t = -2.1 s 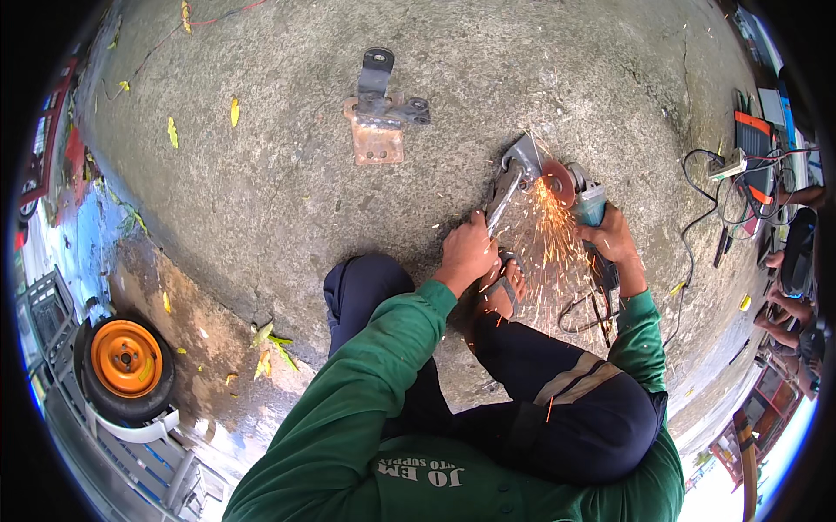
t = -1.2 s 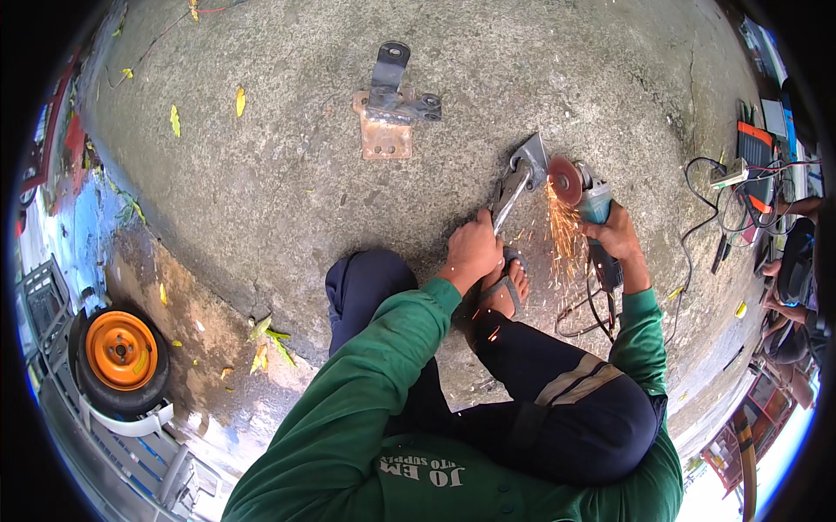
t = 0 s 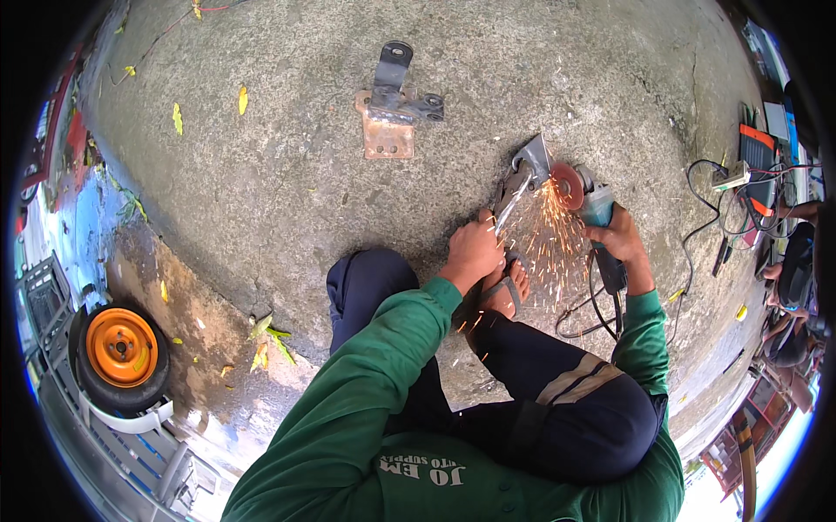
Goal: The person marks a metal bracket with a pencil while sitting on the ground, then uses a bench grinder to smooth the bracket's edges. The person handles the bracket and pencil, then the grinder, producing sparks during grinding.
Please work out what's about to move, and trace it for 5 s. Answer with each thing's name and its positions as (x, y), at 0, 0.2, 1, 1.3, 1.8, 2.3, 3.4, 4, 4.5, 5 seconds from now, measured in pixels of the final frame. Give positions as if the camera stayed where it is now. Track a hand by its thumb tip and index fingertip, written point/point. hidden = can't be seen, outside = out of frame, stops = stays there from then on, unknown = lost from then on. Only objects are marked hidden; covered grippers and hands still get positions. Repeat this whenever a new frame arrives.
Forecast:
teal angle grinder with red disc: (597, 207) (595, 201) (594, 202) (596, 206) (595, 204) (595, 198) (595, 205) (674, 243) (613, 242) (603, 225)
left hand: (496, 240)/(484, 223) (496, 239)/(484, 223) (496, 238)/(483, 223) (497, 239)/(483, 223) (497, 239)/(484, 223) (496, 238)/(483, 224) (497, 235)/(484, 221) (516, 220)/(492, 213) (509, 220)/(491, 216) (501, 226)/(482, 215)
right hand: (586, 232)/(595, 205) (587, 225)/(597, 203) (586, 227)/(596, 206) (586, 229)/(595, 206) (584, 228)/(594, 204) (586, 222)/(596, 200) (585, 228)/(599, 206) (658, 251)/(666, 237) (599, 256)/(611, 243) (586, 240)/(603, 227)

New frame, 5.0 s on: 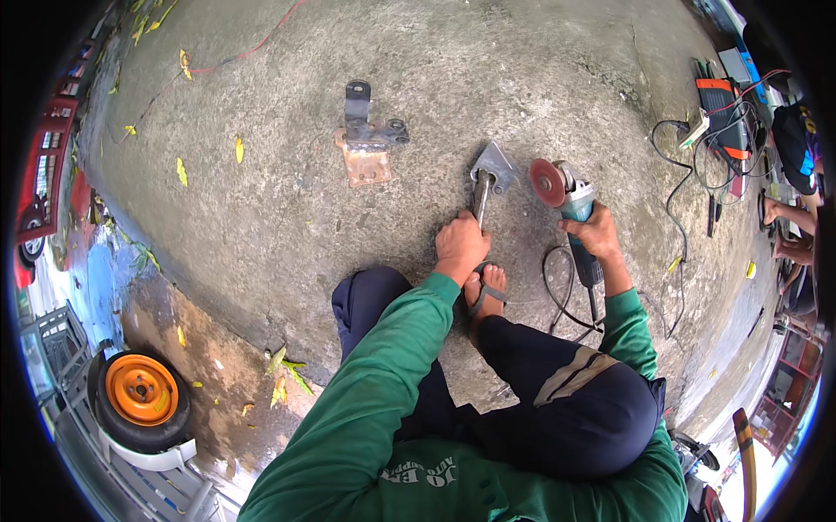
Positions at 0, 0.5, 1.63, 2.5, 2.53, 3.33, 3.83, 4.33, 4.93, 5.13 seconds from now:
teal angle grinder with red disc: (577, 207) (569, 193) (566, 186) (567, 192) (568, 191) (564, 184) (565, 186) (570, 192) (562, 181) (563, 179)
right hand: (564, 225)/(578, 210) (560, 212)/(573, 187) (560, 205)/(571, 184) (562, 214)/(574, 195) (561, 213)/(574, 195) (556, 203)/(568, 182) (558, 205)/(571, 187) (561, 211)/(574, 190) (555, 200)/(569, 181) (555, 200)/(568, 182)

